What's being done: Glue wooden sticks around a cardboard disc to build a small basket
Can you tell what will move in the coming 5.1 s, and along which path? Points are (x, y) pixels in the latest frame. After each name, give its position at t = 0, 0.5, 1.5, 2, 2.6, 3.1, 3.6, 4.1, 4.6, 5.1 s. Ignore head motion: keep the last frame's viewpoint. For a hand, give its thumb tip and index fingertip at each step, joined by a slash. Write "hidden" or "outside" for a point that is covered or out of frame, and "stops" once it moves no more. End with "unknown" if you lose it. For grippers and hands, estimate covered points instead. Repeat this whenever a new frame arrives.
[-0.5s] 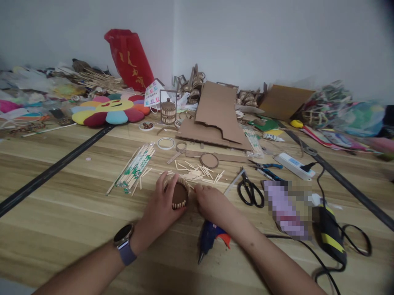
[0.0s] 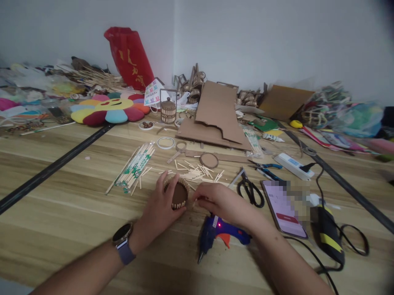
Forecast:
blue hot glue gun: (217, 228) (217, 228) (217, 228) (217, 228) (217, 226) (217, 225) (229, 212) (217, 205) (211, 207) (209, 207)
right hand: (199, 200)/(192, 204) (188, 203)/(185, 204) (184, 202)/(183, 202) (185, 202)/(183, 201) (228, 236)/(229, 229) (236, 231)/(227, 228) (228, 228)/(228, 224) (208, 214)/(203, 207) (204, 215)/(202, 209) (202, 215)/(203, 211)

